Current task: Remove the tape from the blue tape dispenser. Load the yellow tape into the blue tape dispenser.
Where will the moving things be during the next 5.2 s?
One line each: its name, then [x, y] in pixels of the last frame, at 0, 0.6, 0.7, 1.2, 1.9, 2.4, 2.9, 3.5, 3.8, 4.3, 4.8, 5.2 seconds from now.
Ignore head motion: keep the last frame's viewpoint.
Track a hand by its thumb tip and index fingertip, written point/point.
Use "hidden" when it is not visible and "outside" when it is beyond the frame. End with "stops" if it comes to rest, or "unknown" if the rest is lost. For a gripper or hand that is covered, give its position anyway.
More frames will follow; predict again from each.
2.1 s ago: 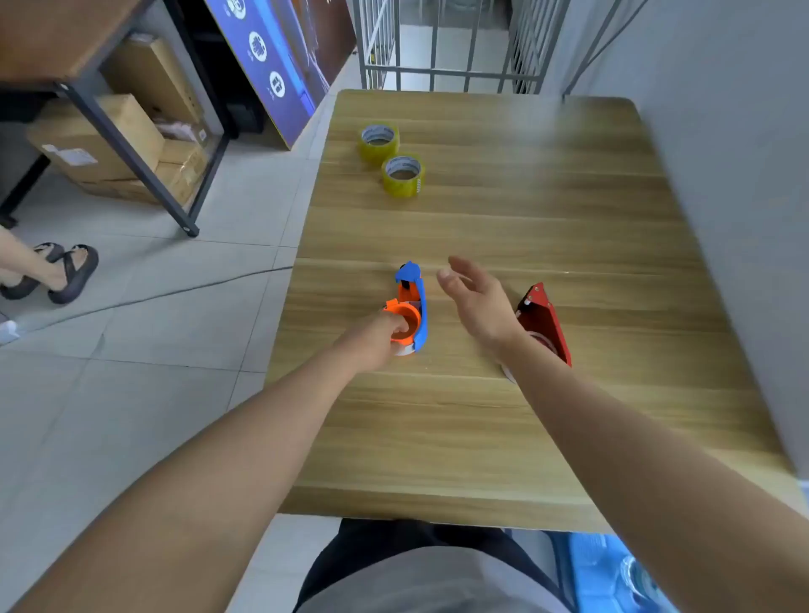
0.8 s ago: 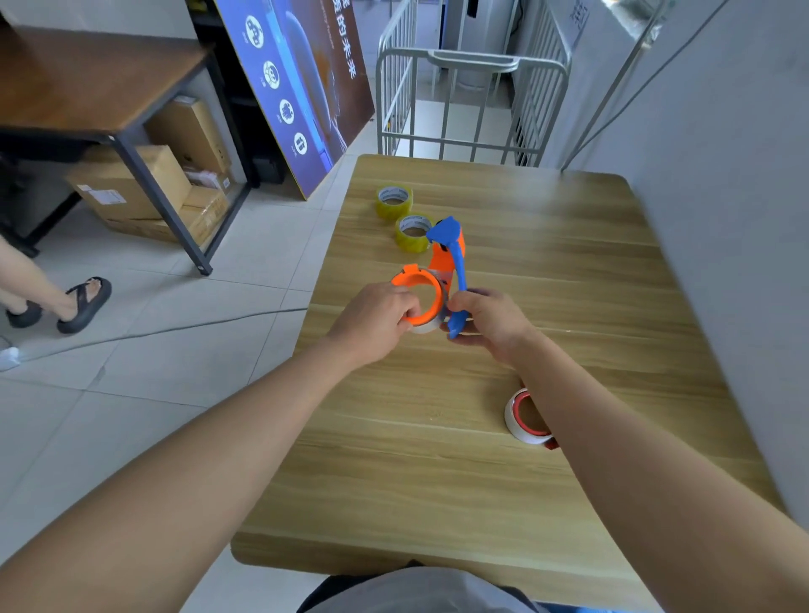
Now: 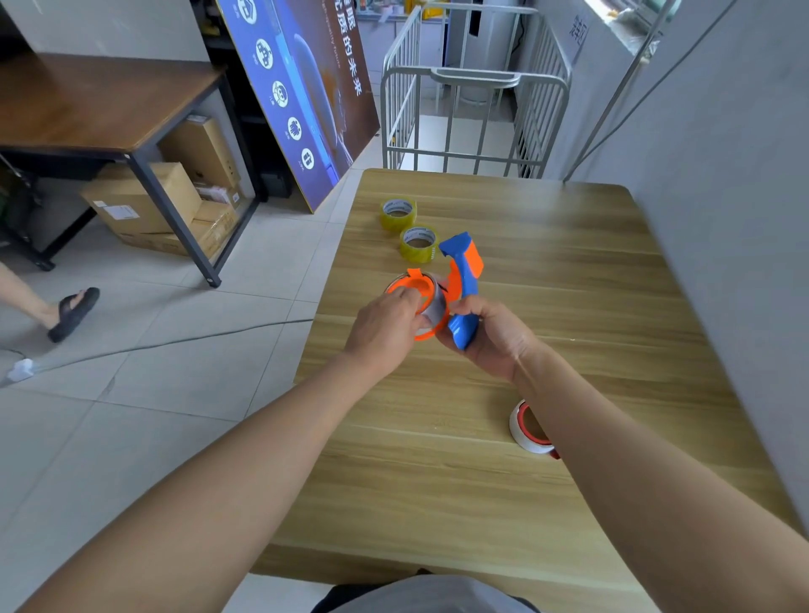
blue and orange tape dispenser: [451, 291] [454, 304] [457, 314] [440, 375] [432, 404] stops
nearly empty white tape roll: [423, 305] [398, 299] [387, 310] [357, 405] [360, 409] [345, 406] stops
yellow tape roll: [418, 244] [418, 244] [418, 244] [418, 244] [418, 244] [418, 244] [418, 244] [418, 244] [417, 250] [420, 266] [404, 317] [397, 341]
left hand: [426, 315]/[409, 312] [398, 306]/[385, 317] [382, 322]/[368, 331] [347, 419]/[343, 426] [359, 387]/[371, 381] [392, 376]/[403, 374] [407, 290]/[416, 288] [412, 260]/[420, 242] [408, 264]/[413, 253] [422, 282]/[411, 279] [408, 322]/[397, 328] [402, 345]/[400, 346]
right hand: [446, 310]/[432, 291] [447, 330]/[453, 322] [450, 336]/[457, 329] [439, 391]/[441, 382] [449, 417]/[452, 417] [462, 411]/[462, 415] [459, 314]/[459, 307] [469, 279]/[467, 277] [474, 297]/[471, 296] [465, 297]/[463, 297] [451, 397]/[461, 394] [462, 400]/[464, 404]

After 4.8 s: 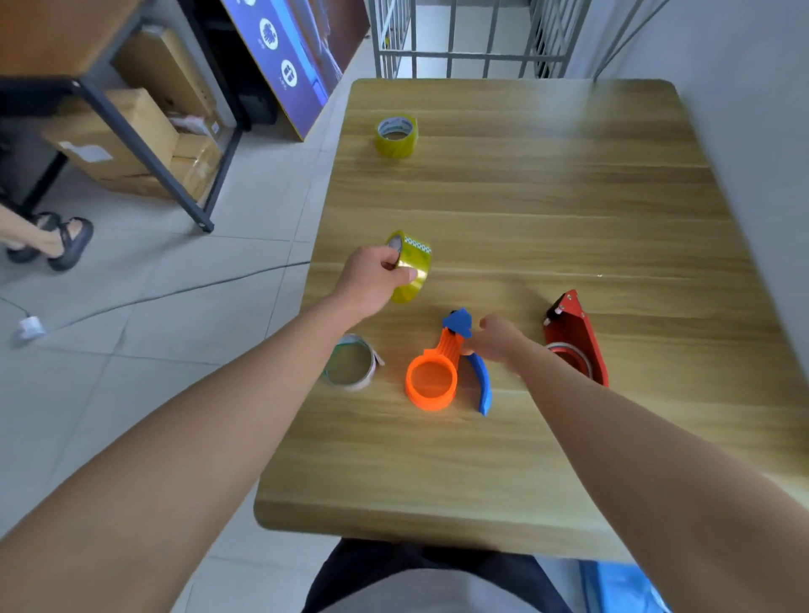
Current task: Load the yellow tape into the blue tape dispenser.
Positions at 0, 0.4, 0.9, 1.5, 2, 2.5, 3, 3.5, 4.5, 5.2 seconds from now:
blue and orange tape dispenser: [449, 363] [448, 358] [478, 253] [476, 208] [474, 249] [468, 268] [455, 264] [439, 273] [413, 283] [407, 301]
yellow tape roll: [408, 265] [402, 295] [412, 253] [415, 226] [430, 264] [425, 279] [412, 272] [410, 295] [393, 245] [387, 263]
left hand: [414, 272]/[402, 278] [408, 300]/[405, 301] [416, 258]/[408, 261] [420, 212]/[423, 213] [444, 266]/[449, 257] [464, 300]/[433, 291] [452, 293]/[397, 229] [417, 255]/[424, 251] [405, 269]/[403, 219] [405, 284]/[397, 236]
right hand: [466, 350]/[476, 345] [477, 352]/[480, 357] [479, 261]/[480, 255] [458, 210]/[502, 182] [449, 248]/[491, 219] [443, 275]/[480, 244] [435, 290]/[430, 267] [433, 330]/[416, 287] [416, 307]/[403, 258] [432, 333]/[398, 307]

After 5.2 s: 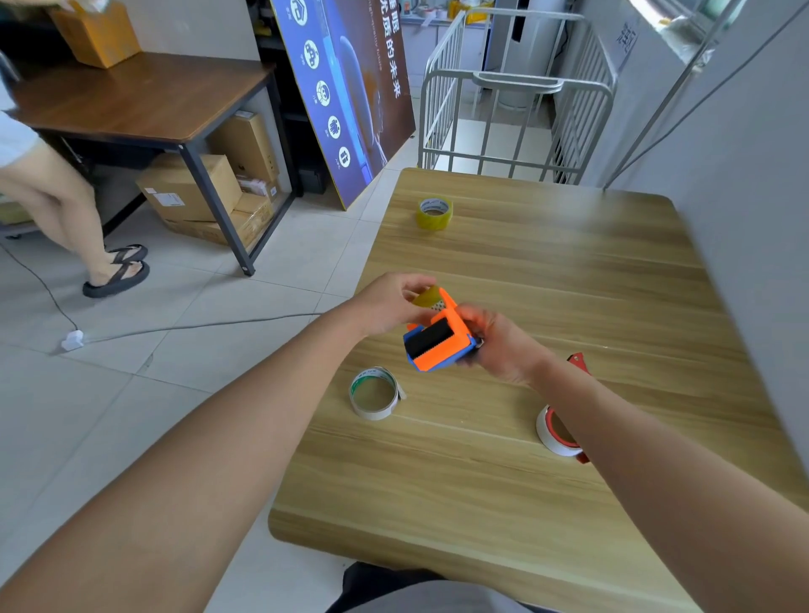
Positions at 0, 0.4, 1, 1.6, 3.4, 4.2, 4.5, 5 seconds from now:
blue and orange tape dispenser: [440, 332] [437, 347] [437, 347] [430, 352] [440, 321] stops
yellow tape roll: [427, 301] [423, 320] [423, 324] [412, 330] [429, 297] stops
left hand: [442, 317]/[438, 281] [431, 328]/[429, 299] [431, 317]/[424, 301] [424, 310]/[423, 303] [432, 300]/[414, 268] [433, 296]/[418, 275] stops
right hand: [459, 360]/[434, 334] [466, 375]/[438, 351] [468, 373]/[439, 354] [456, 375]/[430, 354] [452, 332]/[440, 322] [463, 331]/[443, 311] [462, 334]/[446, 310] [465, 332]/[449, 309]

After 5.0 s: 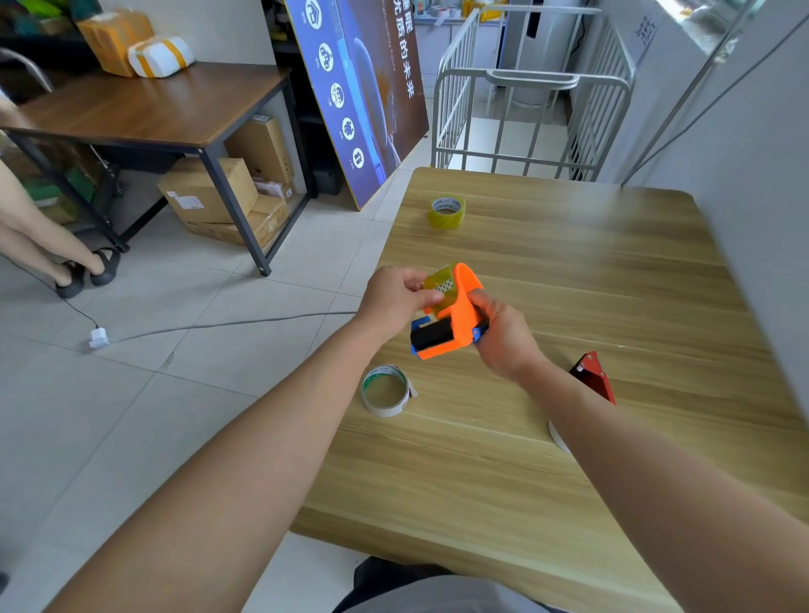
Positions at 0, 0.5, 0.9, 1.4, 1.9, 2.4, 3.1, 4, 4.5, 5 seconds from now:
yellow tape roll: [440, 289] [439, 285] [441, 286] [439, 288] [435, 292] [439, 292] [448, 283] [444, 284] [440, 292] [433, 310]
left hand: [442, 293]/[432, 277] [424, 280]/[426, 276] [427, 281]/[426, 269] [423, 285]/[427, 282] [416, 278]/[424, 278] [422, 282]/[425, 278] [436, 275]/[435, 264] [462, 300]/[447, 260] [460, 310]/[446, 270] [436, 305]/[451, 298]
right hand: [475, 329]/[459, 306] [473, 326]/[453, 306] [480, 327]/[458, 306] [478, 329]/[455, 307] [488, 330]/[459, 314] [488, 332]/[460, 317] [488, 325]/[467, 309] [485, 342]/[461, 317] [486, 345]/[455, 326] [477, 347]/[451, 332]

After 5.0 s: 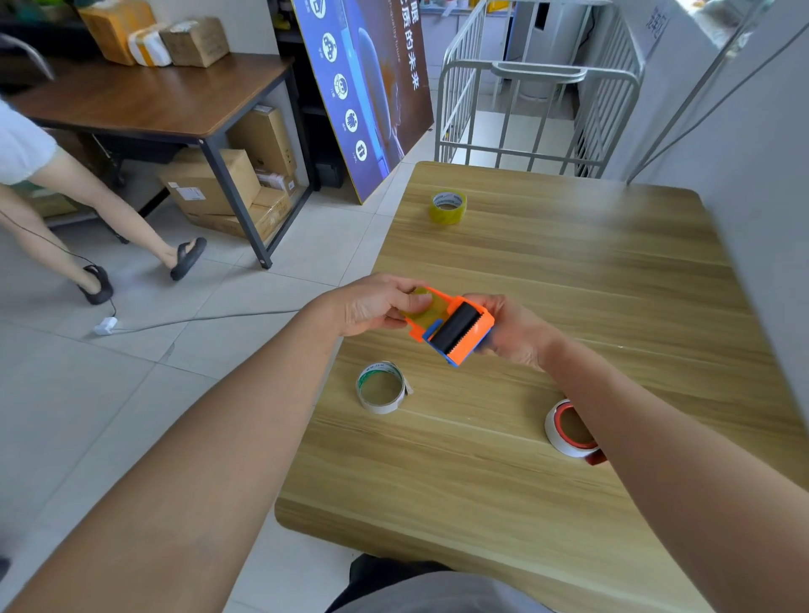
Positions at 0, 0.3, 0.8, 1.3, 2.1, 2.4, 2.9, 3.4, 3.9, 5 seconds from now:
blue and orange tape dispenser: [453, 325] [453, 322] [454, 324] [446, 325] [448, 314] [452, 306] stops
yellow tape roll: [429, 308] [428, 304] [425, 305] [425, 304] [433, 281] [437, 275] [426, 280] [430, 278] [425, 280] [426, 283]
left hand: [431, 303]/[447, 296] [431, 295]/[438, 294] [417, 293]/[425, 293] [437, 297]/[426, 279] [443, 292]/[422, 258] [441, 281]/[432, 253] [426, 265]/[428, 268] [429, 283]/[435, 274] [412, 263]/[423, 268] [434, 294]/[430, 269]
right hand: [472, 347]/[447, 331] [464, 343]/[446, 324] [474, 346]/[449, 329] [465, 340]/[451, 326] [467, 325]/[448, 312] [469, 317]/[451, 305] [454, 317]/[445, 305] [456, 324]/[451, 313] [452, 323]/[447, 309] [467, 336]/[439, 312]

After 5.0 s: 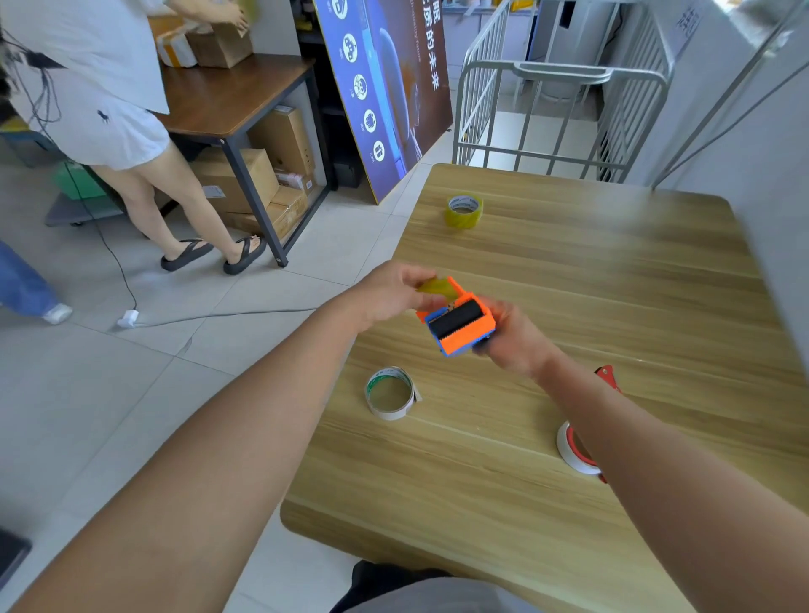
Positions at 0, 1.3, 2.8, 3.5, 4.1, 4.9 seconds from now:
blue and orange tape dispenser: [458, 317] [468, 301] [445, 311] [445, 318] stops
yellow tape roll: [437, 292] [445, 332] [430, 346] [434, 355] [433, 356] [431, 361]
left hand: [446, 303]/[442, 277] [472, 300]/[458, 293] [445, 317]/[441, 320] [419, 322]/[424, 326] [421, 328]/[429, 322] [418, 333]/[428, 329]
right hand: [478, 347]/[450, 322] [467, 296]/[454, 296] [447, 333]/[426, 315] [459, 336]/[426, 320] [454, 339]/[422, 322] [455, 343]/[421, 327]

